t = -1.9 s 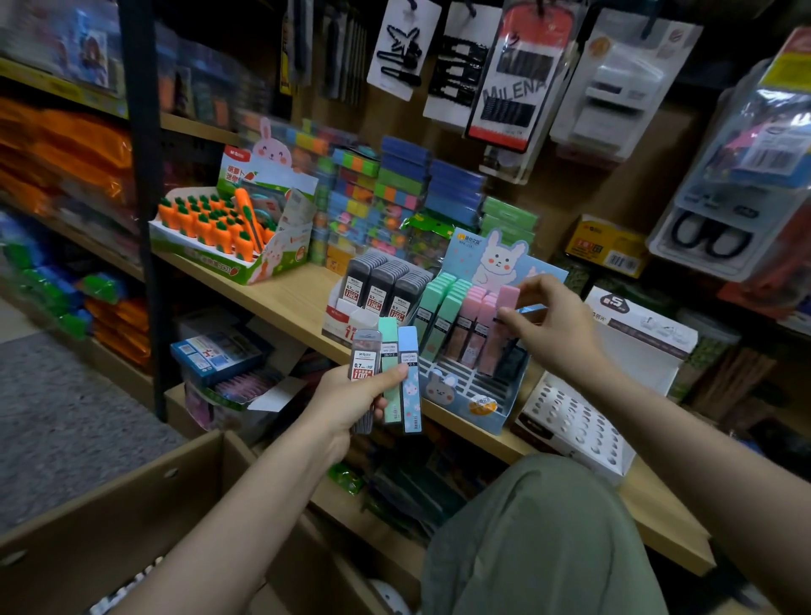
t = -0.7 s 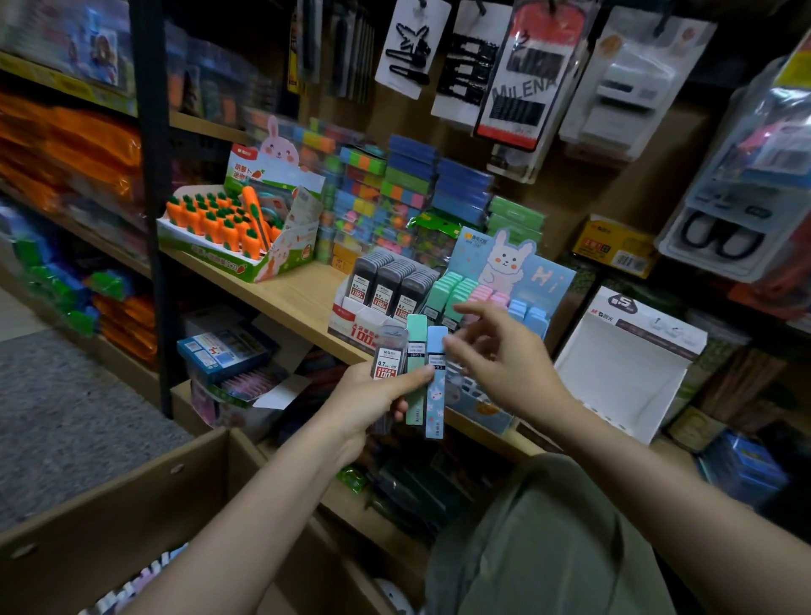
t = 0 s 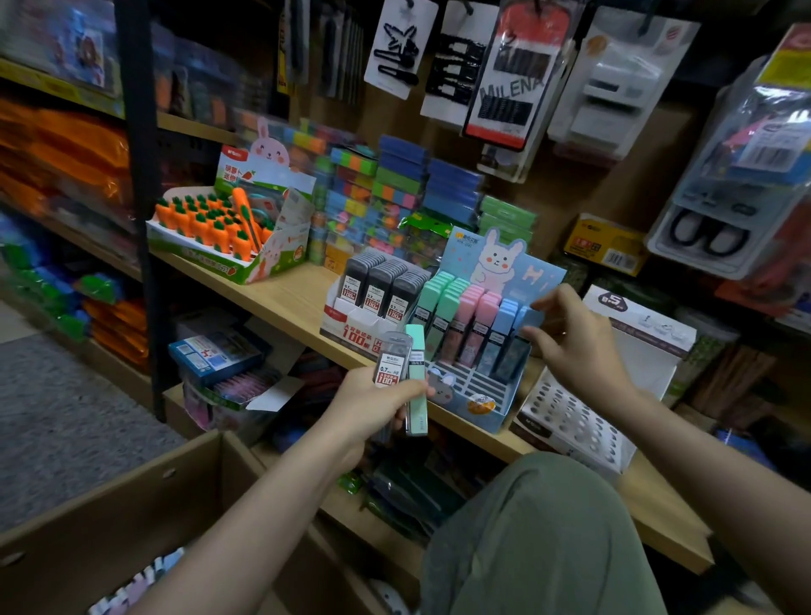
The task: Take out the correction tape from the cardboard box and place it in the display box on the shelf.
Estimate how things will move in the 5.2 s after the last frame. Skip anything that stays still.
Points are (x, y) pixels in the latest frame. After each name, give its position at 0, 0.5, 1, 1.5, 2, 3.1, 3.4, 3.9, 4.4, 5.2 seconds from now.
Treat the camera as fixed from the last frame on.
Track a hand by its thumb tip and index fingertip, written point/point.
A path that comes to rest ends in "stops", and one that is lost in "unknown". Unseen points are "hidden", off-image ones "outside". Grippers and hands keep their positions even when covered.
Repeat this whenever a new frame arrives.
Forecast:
green pencil lead case: (416, 380) (425, 391) (437, 393) (442, 318) (429, 330) (429, 329) (429, 329) (429, 329) (429, 329) hidden
gray labeled pencil lead case: (389, 379) (398, 387) (406, 385) (357, 365) (358, 357) (371, 262) (350, 280) (345, 297) (339, 299) hidden
left hand: (428, 388)/(426, 383) (438, 397)/(436, 397) (443, 397)/(444, 394) (362, 346)/(367, 343) (362, 347)/(367, 333) (345, 322)/(312, 295) (355, 319)/(324, 287) (348, 329)/(328, 289) (245, 434)/(251, 419) outside
right hand: (523, 328)/(534, 310) (512, 340)/(521, 323) (432, 351)/(431, 319) (444, 298)/(459, 280) (414, 297)/(427, 283) (380, 231)/(383, 213) (354, 245)/(359, 228) (342, 263)/(347, 242) (258, 381)/(257, 380) outside

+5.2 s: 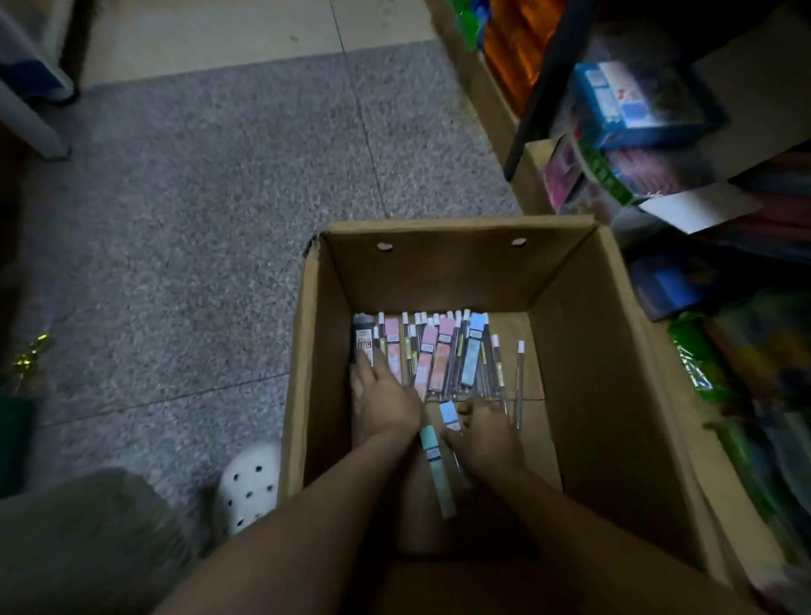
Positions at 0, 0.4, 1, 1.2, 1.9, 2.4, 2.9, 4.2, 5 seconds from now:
blue pencil lead case: (456, 440) (476, 442) (444, 449) (467, 442) (505, 382) (513, 399) (549, 365) hidden hidden
green pencil lead case: (438, 472) (438, 472) (445, 473) (465, 448) (490, 381) (494, 399) (516, 380) hidden hidden
gray labeled pencil lead case: (364, 346) (398, 363) (408, 375) (415, 374) (410, 348) (422, 360) (442, 331) hidden hidden
pink pencil lead case: (424, 360) (424, 360) (424, 360) (424, 360) (424, 360) (439, 362) (463, 342) hidden hidden
left hand: (405, 380)/(371, 344) (416, 408)/(405, 364) (422, 387)/(392, 361) (421, 384)/(407, 377) (436, 363)/(413, 342) (439, 377)/(420, 354) (469, 338)/(467, 338) unknown
right hand: (442, 426)/(458, 412) (460, 431)/(469, 412) (424, 448)/(438, 432) (448, 444)/(457, 423) (485, 356)/(492, 356) (491, 372)/(496, 368) (509, 342)/(513, 341) unknown

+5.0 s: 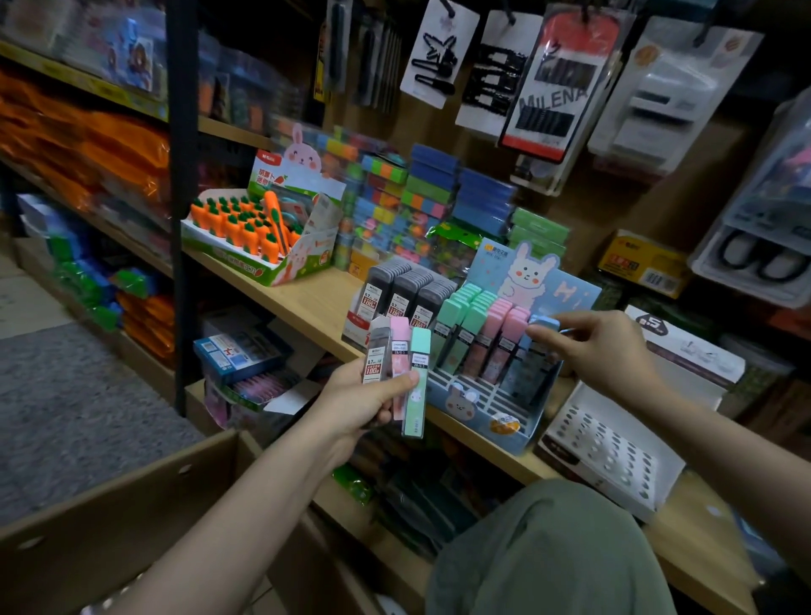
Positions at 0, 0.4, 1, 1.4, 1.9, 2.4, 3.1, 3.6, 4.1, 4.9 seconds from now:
blue pencil lead case: (531, 358) (516, 362) (514, 368) (517, 369) hidden hidden hidden hidden (506, 358) (506, 358)
green pencil lead case: (416, 383) (417, 388) (423, 396) (433, 396) (439, 388) (465, 337) (459, 341) stops
gray labeled pencil lead case: (374, 364) (375, 365) (381, 381) (390, 377) (387, 374) (364, 370) (367, 366) (367, 363) (377, 358) (390, 374)
pink pencil lead case: (399, 369) (400, 374) (407, 379) (417, 380) (416, 373) (389, 370) (392, 367) (393, 365) (405, 361) (497, 347)
left hand: (416, 375)/(413, 371) (418, 379)/(415, 374) (423, 387)/(421, 381) (433, 388)/(431, 383) (428, 371)/(428, 379) (392, 370)/(402, 370) (398, 366)/(408, 369) (400, 364)/(410, 367) (414, 361)/(415, 363) (403, 375)/(406, 349)
right hand: (530, 328)/(535, 324) (513, 340)/(526, 323) (527, 348)/(537, 328) (524, 345)/(537, 312) (445, 360)/(454, 334) (471, 321)/(488, 302) (452, 315)/(470, 292) (470, 329)/(487, 317) (403, 326)/(404, 302) (501, 329)/(507, 311)

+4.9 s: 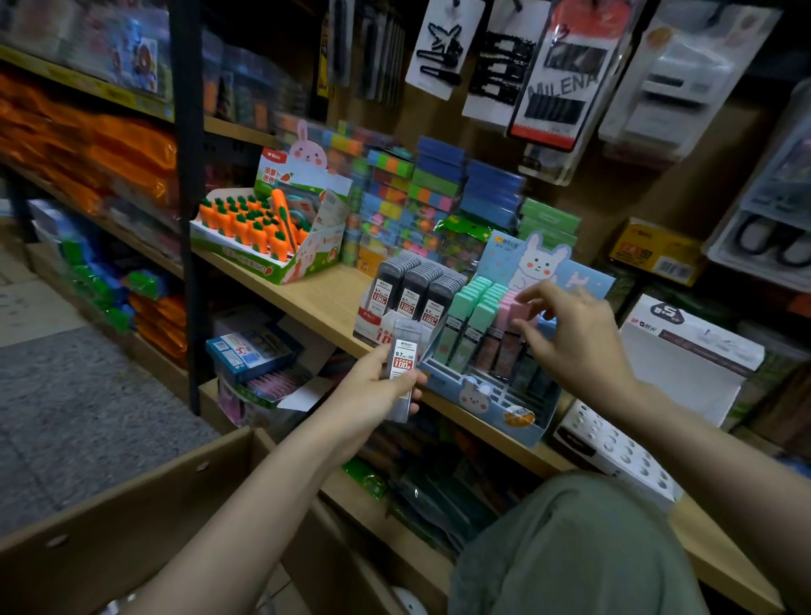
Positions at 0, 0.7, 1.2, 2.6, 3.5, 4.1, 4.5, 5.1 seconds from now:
gray labeled pencil lead case: (403, 369) (405, 362) (406, 302) (405, 302) hidden hidden hidden hidden
pink pencil lead case: (511, 340) (510, 341) (495, 349) (495, 349) hidden hidden hidden hidden
blue pencil lead case: hidden hidden hidden (221, 570) (221, 570) (228, 592) outside outside
left hand: (417, 369)/(418, 343) (409, 351)/(416, 338) (381, 322)/(368, 312) (258, 420)/(262, 408) outside outside outside/(179, 613) outside
right hand: (514, 321)/(519, 303) (518, 323)/(529, 306) (407, 275)/(416, 259) (283, 405)/(283, 405) (208, 588)/(217, 551) (222, 598)/(228, 576) outside outside/(168, 565)

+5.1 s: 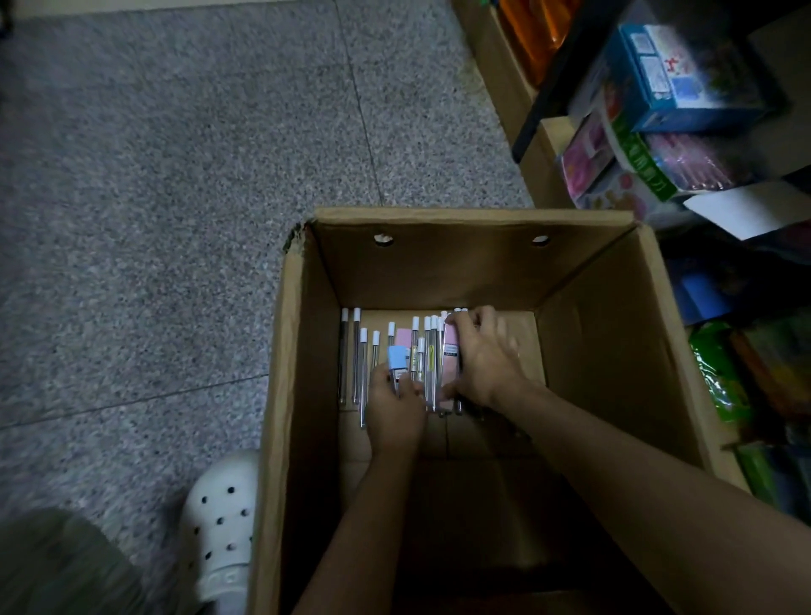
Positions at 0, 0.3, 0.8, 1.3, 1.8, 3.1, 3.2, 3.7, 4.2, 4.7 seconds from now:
blue pencil lead case: (399, 380) (399, 380) (372, 396) (359, 396) (371, 396) hidden hidden hidden hidden hidden
pink pencil lead case: (450, 360) (448, 392) (399, 405) (387, 402) (402, 412) hidden hidden hidden hidden hidden
pink pencil lead case: (404, 340) (404, 340) (404, 340) (404, 340) (429, 387) hidden hidden hidden hidden hidden
left hand: (403, 372)/(406, 366) (416, 367)/(412, 360) (380, 374)/(373, 379) (368, 374)/(364, 383) (382, 379)/(374, 384) unknown
right hand: (438, 391)/(449, 315) (442, 392)/(444, 343) (435, 367)/(436, 325) (395, 393)/(410, 325) (422, 394)/(426, 341) unknown

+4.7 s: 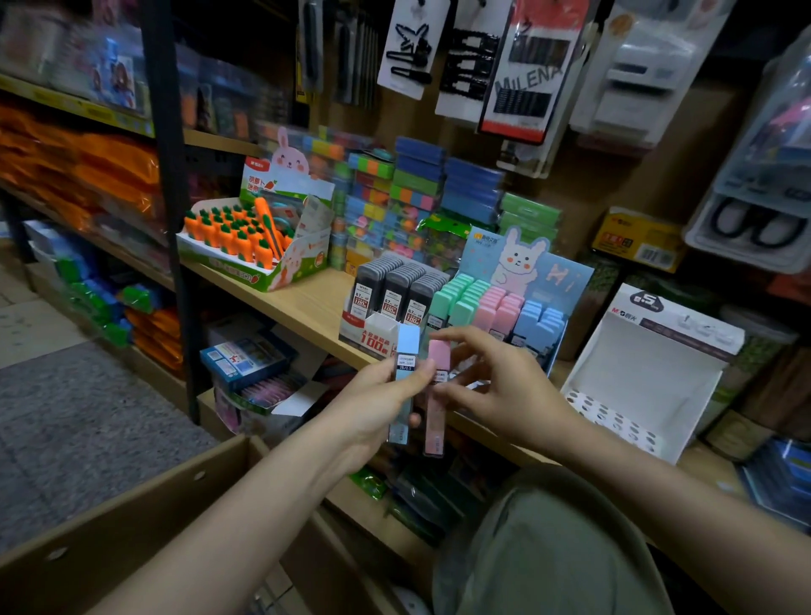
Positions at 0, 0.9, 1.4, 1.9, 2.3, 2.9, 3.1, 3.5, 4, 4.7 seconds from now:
blue pencil lead case: (403, 383) (408, 380) (440, 378) (568, 345) (545, 358) (547, 347) (539, 354) stops
pink pencil lead case: (437, 397) (494, 344) (493, 348) (493, 348) (493, 348) (493, 348) (493, 348) hidden hidden hidden
left hand: (434, 356)/(446, 360) (416, 361)/(424, 349) (447, 373)/(453, 356) (475, 410)/(474, 362) (461, 431)/(477, 378) (454, 433)/(479, 379) (454, 432)/(478, 379) (499, 363)/(503, 317) (525, 353)/(535, 302) (516, 356)/(530, 305)
right hand: (434, 386)/(429, 335) (492, 346)/(500, 310) (482, 344)/(487, 317) (570, 328)/(590, 299) (548, 332)/(565, 312) (552, 334)/(555, 306) (543, 336)/(545, 305) (545, 339)/(546, 309) (539, 342)/(554, 304) (542, 334)/(550, 305)

